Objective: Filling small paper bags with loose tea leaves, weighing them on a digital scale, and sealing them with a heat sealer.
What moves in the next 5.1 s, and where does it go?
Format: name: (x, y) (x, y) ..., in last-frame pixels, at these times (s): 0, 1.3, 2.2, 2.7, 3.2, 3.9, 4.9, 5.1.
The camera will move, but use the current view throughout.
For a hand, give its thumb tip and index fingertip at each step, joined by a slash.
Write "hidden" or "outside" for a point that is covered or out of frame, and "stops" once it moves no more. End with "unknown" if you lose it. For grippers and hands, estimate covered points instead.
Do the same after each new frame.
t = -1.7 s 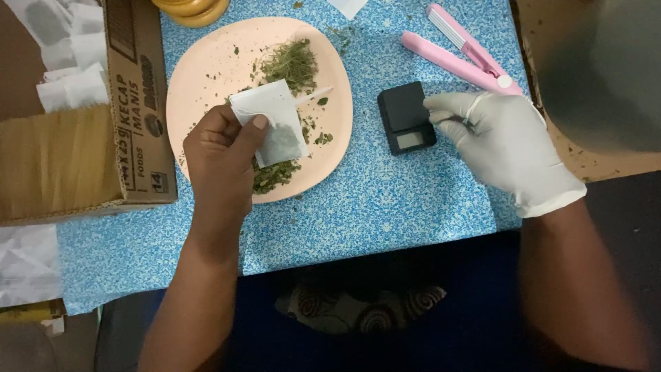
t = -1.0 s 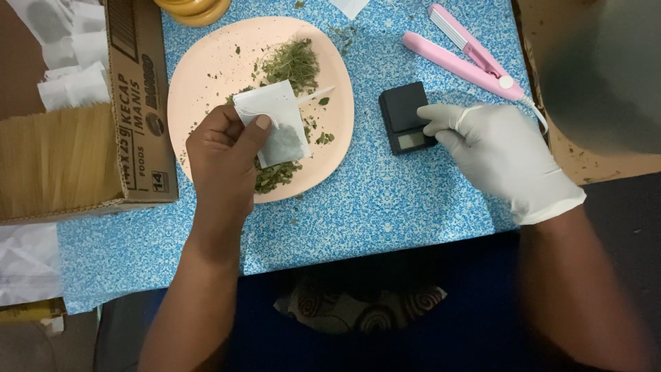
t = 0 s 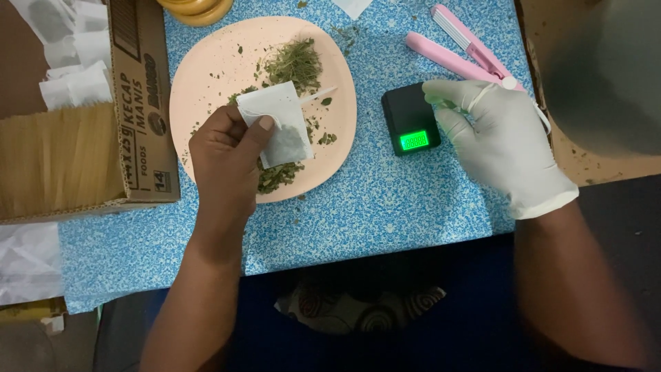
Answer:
white paper tea bag with leaves: (276, 125) (277, 125) (277, 126) (280, 127) (312, 130) (407, 70) (410, 92) (410, 97)
left hand: (268, 119)/(268, 109) (268, 120)/(270, 106) (266, 119)/(269, 106) (271, 119)/(272, 110) (301, 124)/(304, 118) (283, 122)/(279, 104) (267, 121)/(271, 107) (267, 120)/(269, 106)
right hand: (439, 109)/(427, 88) (432, 115)/(411, 94) (433, 120)/(410, 94) (438, 103)/(414, 80) (344, 144)/(348, 105) (422, 92)/(423, 43) (422, 101)/(422, 56) (433, 104)/(433, 68)

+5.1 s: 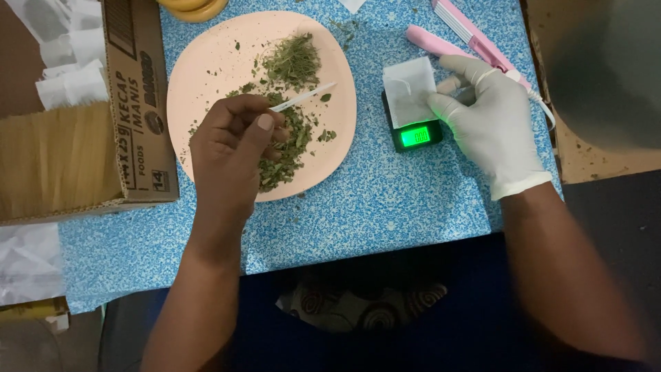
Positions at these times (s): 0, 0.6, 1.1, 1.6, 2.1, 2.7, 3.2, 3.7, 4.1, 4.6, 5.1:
left hand: (264, 117)/(267, 102) (233, 108)/(238, 98) stops
right hand: (434, 99)/(434, 61) (487, 54)/(483, 34) (484, 55)/(480, 33) (475, 53)/(470, 35) (480, 54)/(473, 35) (481, 56)/(476, 32) (478, 56)/(473, 35) stops

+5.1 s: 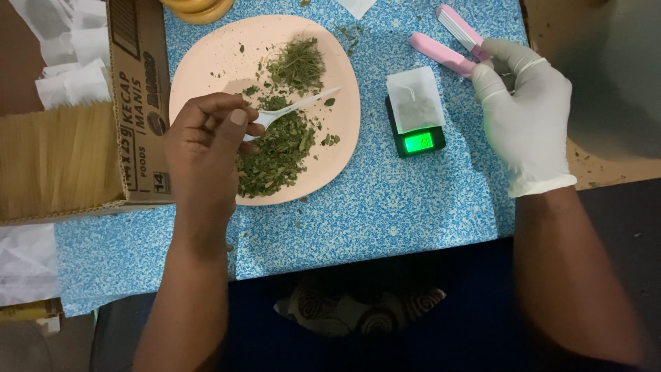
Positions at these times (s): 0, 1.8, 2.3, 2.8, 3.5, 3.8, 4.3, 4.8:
right hand: (482, 64)/(476, 43) (469, 56)/(479, 83) (480, 57)/(468, 43) (483, 60)/(468, 50) (460, 64)/(459, 45) (464, 65)/(460, 45) (445, 74)/(433, 51) (434, 64)/(417, 38)

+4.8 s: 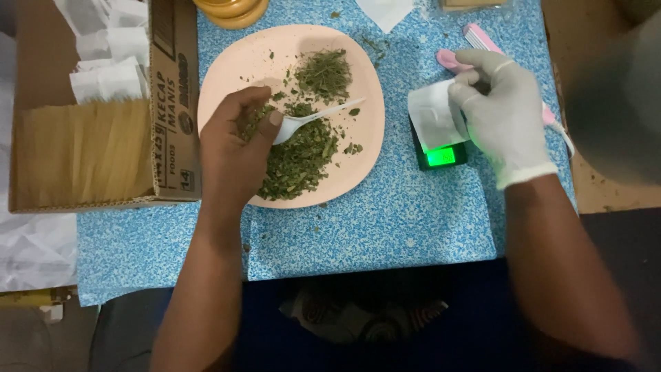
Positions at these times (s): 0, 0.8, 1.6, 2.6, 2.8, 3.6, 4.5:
white paper tea bag with leaves: (438, 116) (273, 133) (219, 134) (249, 147) (234, 141) (230, 129) (237, 131)
white plastic spoon: (314, 117) (314, 117) (309, 77) (300, 124) (301, 117) (308, 102) (302, 114)
left hand: (277, 115)/(268, 93) (274, 128)/(269, 121) (219, 117)/(221, 134) (255, 131)/(263, 121) (248, 134)/(242, 97) (245, 133)/(222, 103) (247, 135)/(234, 105)
right hand: (461, 81)/(446, 56) (346, 115)/(335, 84) (341, 80)/(341, 83) (340, 110)/(363, 131) (322, 110)/(330, 122) (334, 94)/(332, 87) (325, 112)/(319, 104)

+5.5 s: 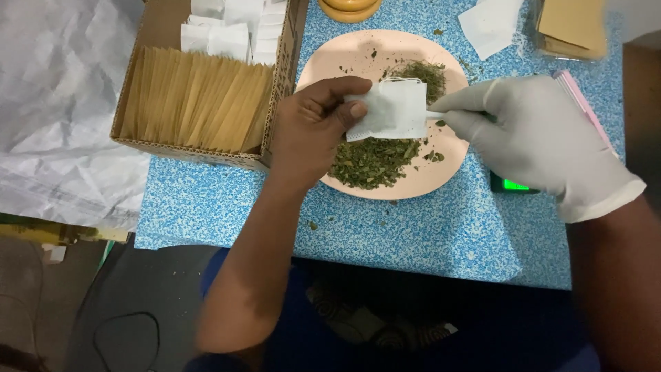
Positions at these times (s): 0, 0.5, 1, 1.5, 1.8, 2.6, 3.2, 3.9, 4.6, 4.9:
white paper tea bag with leaves: (386, 111) (380, 106) (377, 100) (388, 105) (369, 90) (370, 82) (382, 91) (385, 105) (381, 109) (385, 105)
white plastic spoon: (434, 115) (450, 106) (468, 97) (470, 87) (466, 85) (400, 131) stops
left hand: (365, 107)/(366, 87) (354, 102)/(357, 87) (354, 102)/(349, 81) (369, 116)/(367, 83) (356, 99)/(348, 80) (354, 89)/(357, 88) (361, 90)/(367, 71) (365, 94)/(372, 84) (369, 101)/(376, 96) (363, 99)/(369, 94)
right hand: (451, 114)/(437, 112) (465, 111)/(450, 105) (492, 100)/(475, 91) (496, 88)/(474, 83) (488, 90)/(473, 87) (419, 99)/(407, 74) (404, 79)/(393, 69) (405, 94)/(392, 60) (394, 96)/(379, 91) (426, 73)/(408, 63)

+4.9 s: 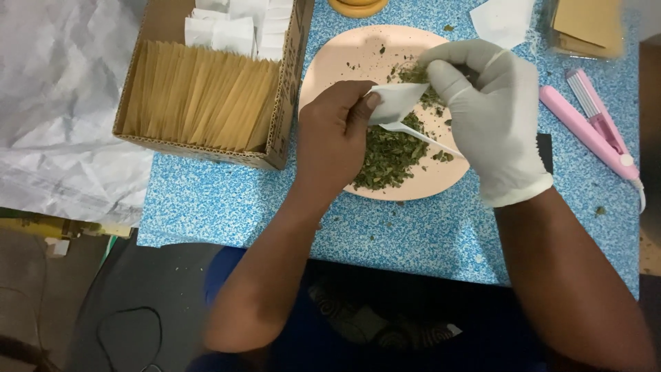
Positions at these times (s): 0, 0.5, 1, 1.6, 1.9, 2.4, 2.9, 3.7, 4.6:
white paper tea bag with leaves: (393, 103) (387, 99) (392, 107) (387, 111) (389, 113) (390, 110) (388, 112) (389, 111) (566, 131)
left hand: (371, 97)/(377, 92) (363, 89)/(370, 91) (376, 96)/(377, 80) (384, 108)/(374, 101) (388, 115)/(382, 88) (377, 111)/(382, 88) (381, 112)/(379, 90) (377, 93)/(383, 94) (412, 133)/(414, 120)
right hand: (437, 70)/(418, 60) (430, 90)/(427, 36) (405, 96)/(384, 107) (402, 102)/(381, 92) (401, 107)/(389, 89) (403, 106)/(399, 77) (406, 109)/(401, 75) (407, 117)/(407, 79) (585, 139)/(578, 107)

